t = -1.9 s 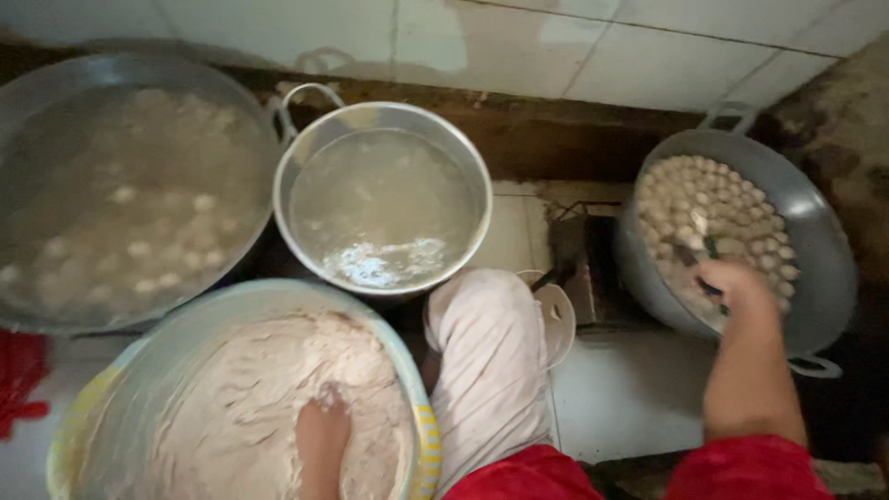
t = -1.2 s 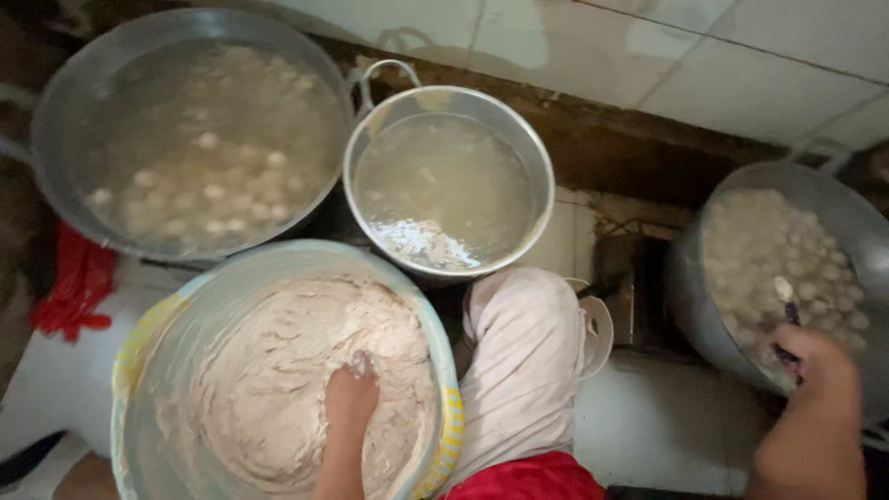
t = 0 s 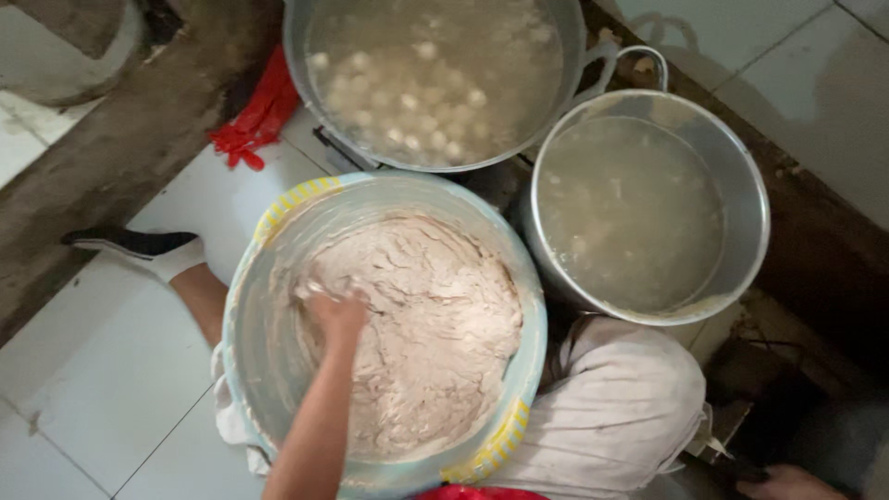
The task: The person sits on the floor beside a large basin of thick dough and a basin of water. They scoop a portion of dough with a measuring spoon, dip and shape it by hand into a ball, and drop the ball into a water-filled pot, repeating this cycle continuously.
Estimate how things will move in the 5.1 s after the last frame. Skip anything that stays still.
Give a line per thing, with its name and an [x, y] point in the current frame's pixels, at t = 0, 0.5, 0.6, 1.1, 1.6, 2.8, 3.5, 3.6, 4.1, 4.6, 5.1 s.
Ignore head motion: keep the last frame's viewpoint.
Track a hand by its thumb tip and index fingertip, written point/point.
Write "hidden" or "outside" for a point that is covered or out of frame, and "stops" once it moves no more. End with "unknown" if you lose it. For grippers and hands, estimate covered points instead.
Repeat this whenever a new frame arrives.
measuring spoon with black handle: [733, 462] [728, 284] [675, 266] [581, 334] [608, 313] [646, 294] [602, 310] [626, 284] [596, 330] [605, 321] [583, 332]
left hand: [372, 270]/[317, 252] [470, 227]/[433, 210] [499, 270]/[468, 244] [542, 327]/[519, 322] [523, 317]/[505, 310] [531, 322]/[517, 328] [514, 308]/[487, 298] [518, 315]/[491, 301] [546, 323]/[527, 321] [526, 320]/[510, 317] [553, 332]/[536, 333]
right hand: [745, 436]/[758, 463] [730, 311]/[747, 289] [694, 295]/[702, 268] [597, 361]/[594, 350] [629, 345]/[619, 309] [657, 321]/[657, 292] [622, 337]/[605, 308] [646, 315]/[637, 281] [616, 353]/[608, 334] [621, 349]/[611, 315] [606, 360]/[599, 325]

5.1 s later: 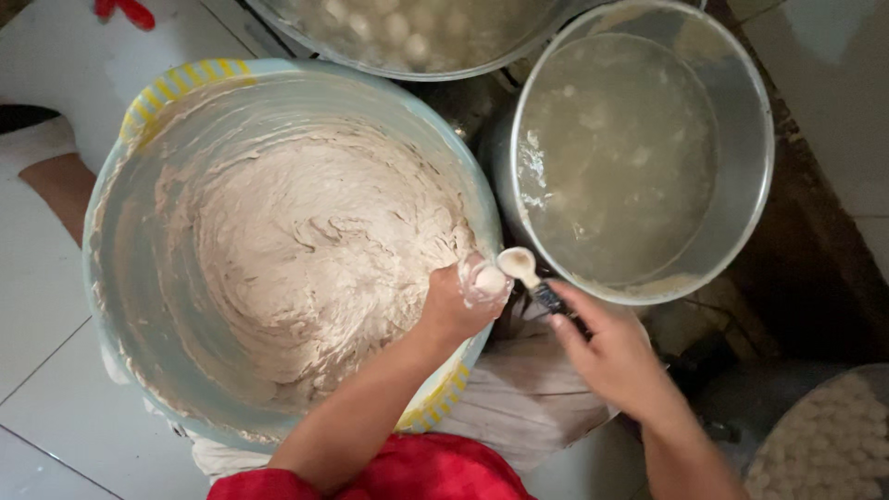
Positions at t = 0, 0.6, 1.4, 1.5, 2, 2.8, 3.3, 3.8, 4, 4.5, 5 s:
measuring spoon with black handle: [539, 290] [609, 250] [526, 299] [571, 275] [643, 222] [582, 276] [539, 297] [596, 265] [619, 246] [515, 306] [603, 232]
left hand: [506, 281]/[487, 280] [483, 270]/[464, 268] [453, 251]/[439, 247] [414, 186]/[378, 186] [459, 233]/[441, 235] [477, 266]/[455, 264] [508, 289]/[498, 283] [476, 269]/[450, 261] [480, 266]/[470, 276] [495, 297]/[486, 292] [398, 208]/[355, 224]
right hand: [558, 323]/[558, 285] [620, 287]/[625, 248] [542, 334]/[530, 297] [582, 308]/[581, 268] [648, 254]/[659, 229] [592, 311]/[596, 274] [556, 329]/[554, 291] [600, 299]/[602, 255] [630, 283]/[637, 247] [527, 336]/[518, 298] [611, 270]/[616, 230]

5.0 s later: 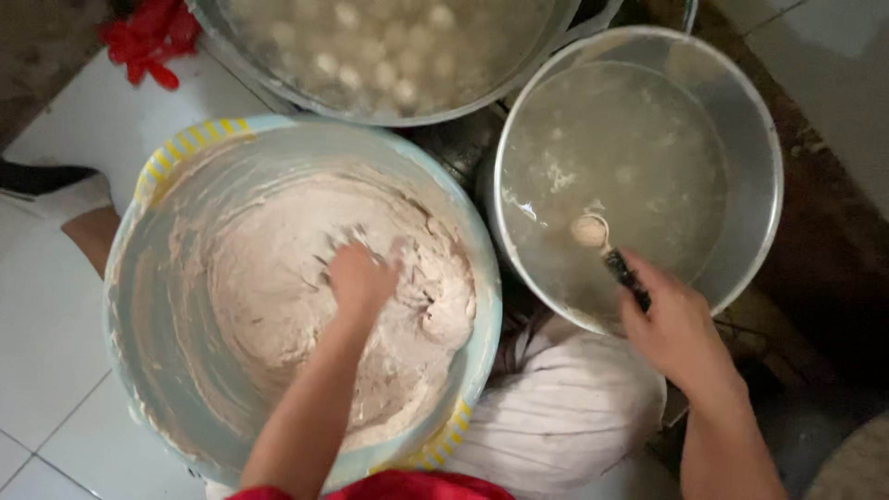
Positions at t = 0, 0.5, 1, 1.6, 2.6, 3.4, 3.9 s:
measuring spoon with black handle: [611, 257] [601, 289] [548, 331] [543, 330] [541, 329] [612, 248] [514, 310]
left hand: [405, 240]/[365, 258] [500, 295]/[481, 300] [496, 307]/[484, 290] [515, 322]/[498, 307] [509, 312]/[496, 310] [481, 280]/[462, 284] [459, 290]/[446, 291]
right hand: [622, 296]/[625, 254] [604, 319]/[603, 296] [564, 362]/[551, 322] [561, 365]/[559, 318] [558, 363]/[556, 320] [630, 280]/[629, 245] [520, 332]/[528, 307]

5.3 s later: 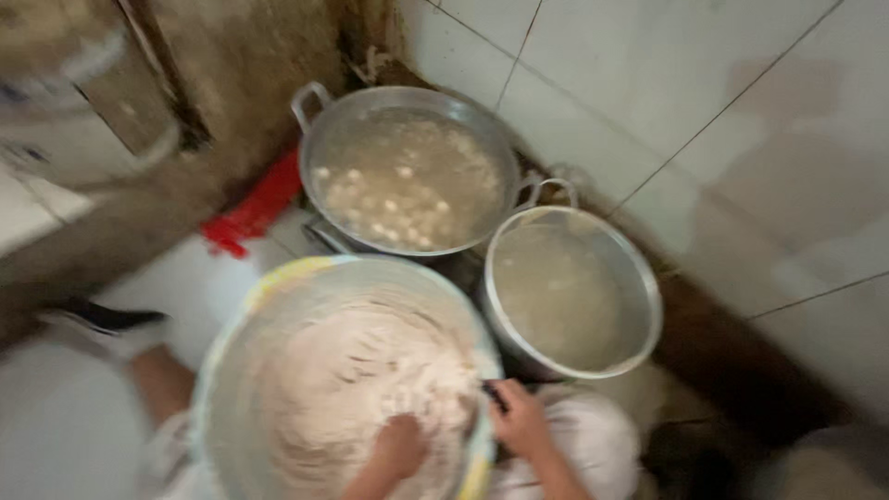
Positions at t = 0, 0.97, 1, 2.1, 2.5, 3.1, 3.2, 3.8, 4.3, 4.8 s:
measuring spoon with black handle: [485, 386] [494, 390] [499, 386] [527, 404] [556, 379] [521, 412] [524, 415] [561, 389] [513, 407] [572, 345]
left hand: [438, 436]/[422, 419] [395, 389]/[375, 385] [389, 388]/[368, 385] [499, 404]/[487, 396] [479, 390]/[461, 394] [499, 418]/[497, 413] [498, 414]/[485, 405] [491, 401]/[478, 411] [461, 369]/[428, 366] [474, 409]/[449, 409]
right hand: [486, 395]/[484, 377] [500, 403]/[499, 384] [503, 403]/[503, 383] [541, 427]/[533, 400] [567, 402]/[561, 374] [539, 432]/[525, 402] [542, 433]/[526, 409] [571, 403]/[567, 379] [536, 423]/[521, 394] [590, 364]/[583, 340]

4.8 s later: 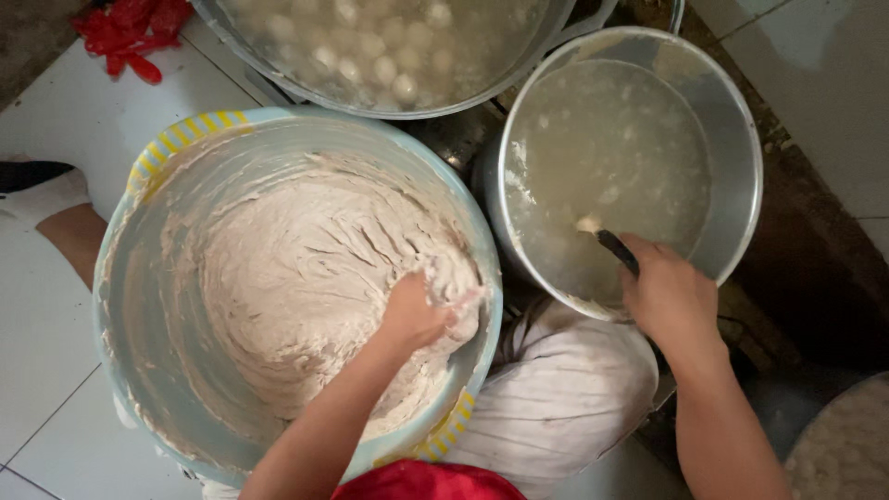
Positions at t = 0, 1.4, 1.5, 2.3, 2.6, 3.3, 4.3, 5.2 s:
measuring spoon with black handle: [606, 239] [567, 298] [532, 312] [582, 293] [517, 330] [592, 217] [558, 255] [565, 257]
left hand: [467, 299]/[438, 291] [502, 290]/[489, 296] [512, 306]/[503, 303] [494, 296]/[480, 308] [496, 315]/[488, 306] [465, 272]/[444, 261] [477, 270]/[461, 265] [481, 275]/[460, 282]
right hand: [624, 269]/[623, 234] [583, 319]/[581, 283] [555, 341]/[550, 300] [589, 314]/[588, 281] [532, 359]/[521, 321] [609, 245]/[609, 210] [574, 289]/[565, 249] [576, 290]/[563, 252]

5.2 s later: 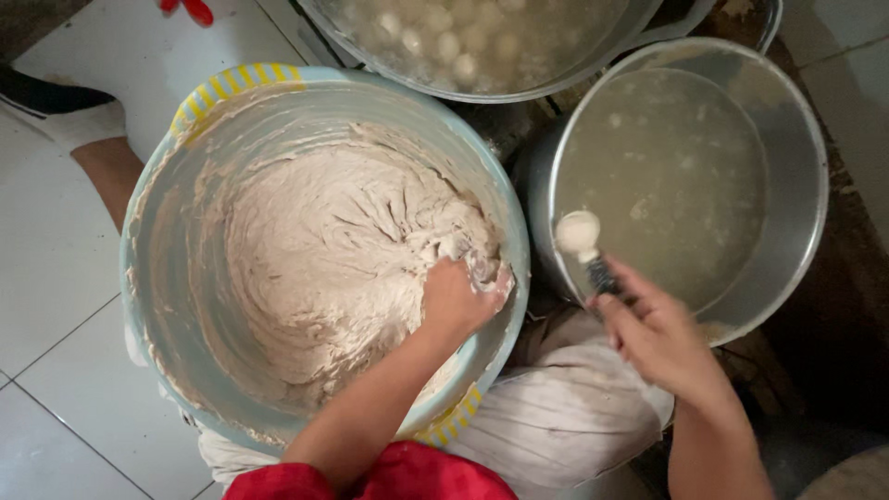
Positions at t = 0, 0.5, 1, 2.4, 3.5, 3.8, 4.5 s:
measuring spoon with black handle: [596, 268] [557, 304] [610, 244] [610, 257] [605, 291] [523, 332] [626, 220]
left hand: [505, 272]/[482, 275] [522, 294]/[509, 283] [425, 213]/[398, 202] [504, 276]/[493, 282] [504, 292]/[491, 298] [505, 315]/[498, 305] [412, 337]/[410, 321]
right hand: [601, 304]/[594, 263] [577, 337]/[571, 290] [613, 276]/[612, 239] [621, 282]/[624, 245] [609, 318]/[602, 284] [538, 362]/[531, 320] [633, 254]/[647, 218]

